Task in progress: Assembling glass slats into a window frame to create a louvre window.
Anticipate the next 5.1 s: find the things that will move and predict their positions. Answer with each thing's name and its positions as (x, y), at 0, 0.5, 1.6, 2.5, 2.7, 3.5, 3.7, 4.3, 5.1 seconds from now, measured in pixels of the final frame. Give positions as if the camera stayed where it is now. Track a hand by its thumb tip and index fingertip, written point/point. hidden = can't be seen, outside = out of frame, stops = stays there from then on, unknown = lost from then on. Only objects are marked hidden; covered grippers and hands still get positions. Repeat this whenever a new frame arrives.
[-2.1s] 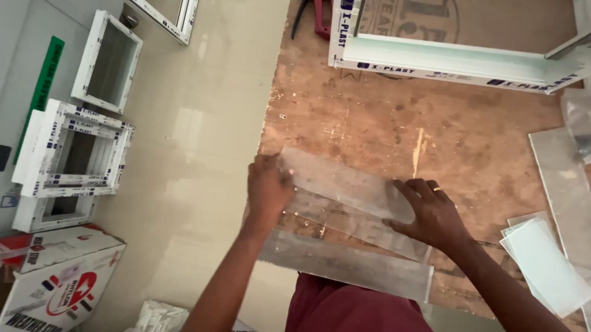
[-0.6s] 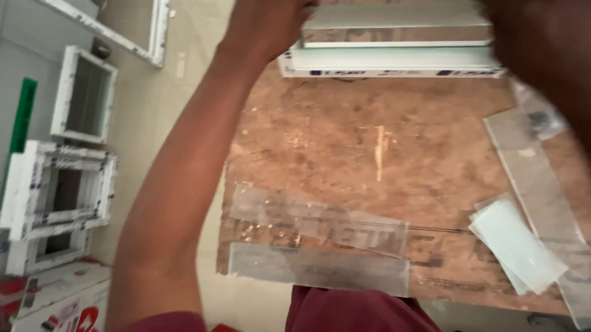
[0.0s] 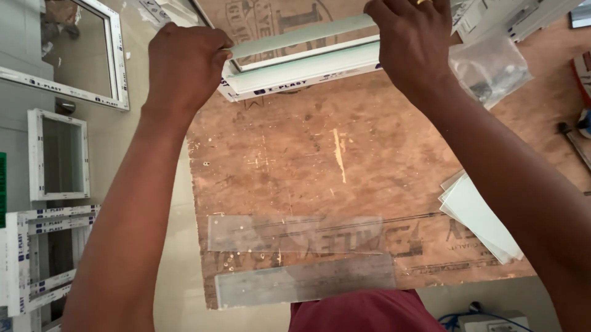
frosted glass slat: (300, 35) (301, 43) hidden (324, 59) stops
frosted glass slat: (295, 234) (295, 234) (288, 238) (280, 213) (339, 83) (316, 24) (329, 29) (359, 14) (352, 17)
left hand: (229, 51)/(226, 48) (221, 64)/(227, 62) (221, 238)/(206, 235) (160, 244)/(189, 234) (274, 277)/(258, 254) (310, 302)/(290, 269) (308, 300)/(288, 266) (308, 294)/(284, 266) (307, 292)/(283, 264)
right hand: (398, 19)/(376, 15) (389, 33)/(367, 25) (340, 246)/(354, 209) (353, 216)/(347, 210) (456, 113)/(452, 101) (387, 20)/(386, 15) (368, 21)/(379, 13) (363, 14)/(380, 3) (365, 14)/(372, 10)

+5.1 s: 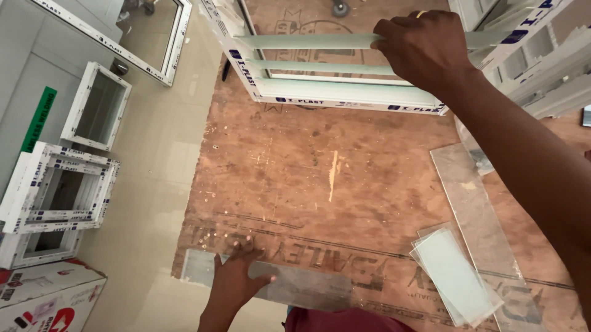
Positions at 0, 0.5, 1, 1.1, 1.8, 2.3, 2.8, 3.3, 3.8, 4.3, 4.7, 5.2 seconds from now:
frosted glass slat: (365, 41) (362, 42) (357, 48) (360, 47) (354, 50) (353, 54) (346, 55) (338, 56) stops
frosted glass slat: (266, 280) (266, 280) (266, 280) (266, 280) (266, 280) (266, 280) (274, 277) (266, 289) (275, 286) (295, 247) (301, 227) (313, 215)
frosted glass slat: (266, 282) (266, 282) (266, 282) (266, 282) (266, 282) (266, 282) (275, 279) (267, 291) (275, 286) (294, 248) (297, 235) (306, 232)
left hand: (273, 282)/(261, 251) (273, 281)/(261, 251) (274, 285)/(263, 254) (273, 286)/(265, 255) (273, 285)/(262, 255) (271, 285)/(262, 254) (252, 283)/(237, 289) (253, 295)/(250, 293) (271, 276)/(270, 267) (301, 238)/(288, 231) (305, 225)/(291, 221) (306, 224)/(302, 214)
right hand: (382, 44)/(388, 42) (381, 44)/(388, 43) (381, 49)/(387, 48) (386, 47)/(391, 46) (379, 52)/(384, 50) (390, 56)/(390, 50) (297, 294)/(293, 250) (298, 314)/(275, 262) (295, 312)/(277, 271) (297, 259)/(291, 236) (310, 234)/(311, 230) (331, 232)/(331, 229)

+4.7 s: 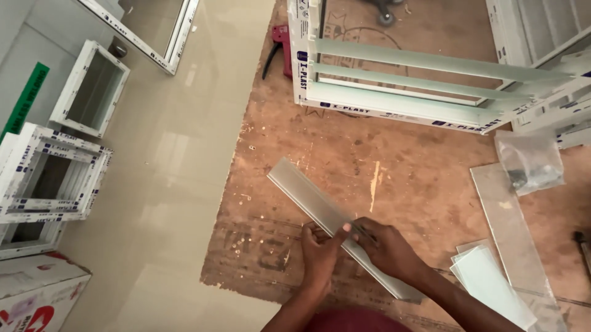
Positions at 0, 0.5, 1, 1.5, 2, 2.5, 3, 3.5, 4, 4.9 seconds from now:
frosted glass slat: (346, 228) (363, 216) (438, 35) (418, 22) (464, 19) (462, 21) (457, 24) (436, 38) (432, 36) (449, 37)
frosted glass slat: (342, 236) (351, 234) (344, 239) (344, 238) (341, 238) (342, 236) (341, 235) (342, 236) (341, 236) outside
left hand: (346, 226)/(326, 221) (349, 226)/(336, 215) (345, 238)/(337, 216) (346, 237)/(336, 217) (341, 237)/(333, 220) (341, 236)/(335, 218) (340, 237)/(334, 217) (342, 236)/(332, 216) (341, 238)/(333, 219) (487, 1)/(456, 12)
right hand: (354, 235)/(352, 232) (377, 235)/(375, 231) (509, 58)/(516, 56) (454, 31)/(473, 27) (449, 18)/(460, 6) (452, 19)/(462, 7) (450, 24)/(459, 11) (438, 40)/(441, 31) (440, 38)/(441, 24) (546, 18)/(545, 15)

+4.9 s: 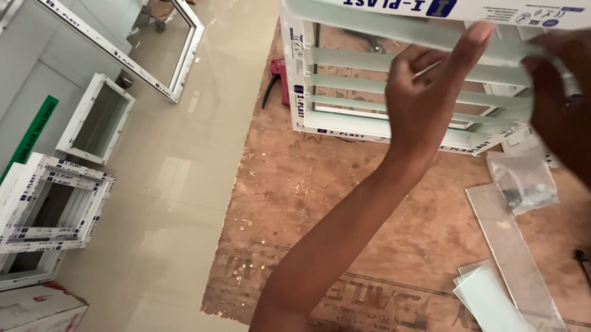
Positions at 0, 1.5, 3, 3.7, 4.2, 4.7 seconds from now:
frosted glass slat: (443, 35) (459, 28) (450, 34) (444, 37) (455, 30) (461, 29)
left hand: (477, 48)/(450, 51) (453, 20)/(421, 34) (467, 22)/(443, 52) (460, 25)/(411, 47) (439, 25)/(423, 52) (433, 18)/(414, 44)
right hand: (536, 57)/(535, 54) (528, 44)/(533, 28) (534, 46)/(523, 39) (556, 50)/(541, 44) (525, 23)/(517, 25) (527, 28)/(522, 15)

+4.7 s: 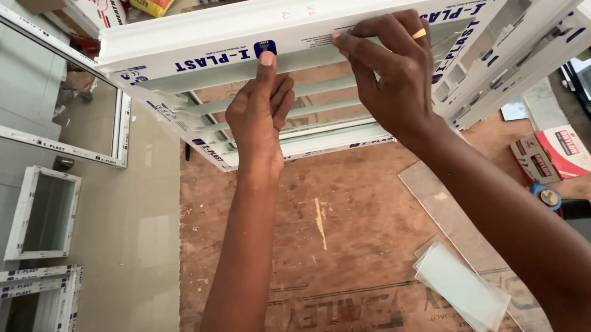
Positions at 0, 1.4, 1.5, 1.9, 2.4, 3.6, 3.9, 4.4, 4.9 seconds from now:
frosted glass slat: (300, 61) (302, 62) (304, 61) (276, 62) (268, 189) (242, 241) (247, 245) (247, 254) (257, 256)
left hand: (267, 62)/(279, 78) (268, 62)/(276, 76) (268, 62)/(277, 74) (265, 78)/(260, 72) (241, 190)/(229, 174) (219, 249)/(217, 238) (223, 252)/(223, 244) (222, 261)/(221, 251) (234, 261)/(228, 253)
right hand: (351, 47)/(337, 40) (352, 46)/(338, 41) (352, 47)/(338, 42) (362, 60)/(356, 60) (338, 165)/(335, 151) (329, 96)/(324, 80) (325, 101)/(321, 84) (341, 80)/(322, 72) (344, 88)/(340, 68)

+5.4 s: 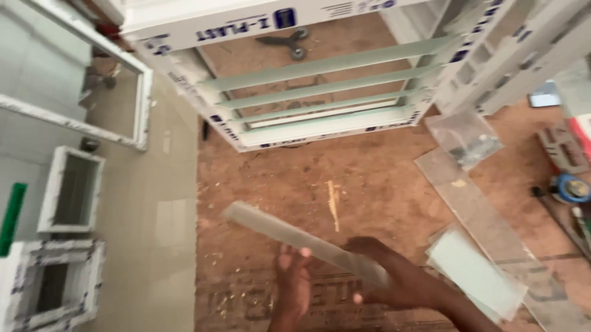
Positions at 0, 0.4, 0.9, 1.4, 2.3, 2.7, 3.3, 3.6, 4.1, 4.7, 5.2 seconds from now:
frosted glass slat: (307, 243) (330, 263) (340, 277) (330, 267) (353, 283) stops
blue tape measure: (572, 188) (572, 188) (572, 188) (572, 188) (537, 276) (520, 318) outside outside outside outside outside
left hand: (306, 249)/(296, 232) (330, 266)/(323, 244) (326, 269)/(324, 261) (318, 271)/(314, 263) (348, 299)/(346, 297) (465, 325)/(463, 304) (335, 271)/(328, 263) (268, 223)/(263, 224) (260, 223)/(257, 226) (256, 227)/(255, 229) (244, 248)/(245, 246)
right hand: (357, 301)/(345, 250) (362, 312)/(363, 270) (353, 315)/(359, 271) (390, 304)/(400, 277) unknown

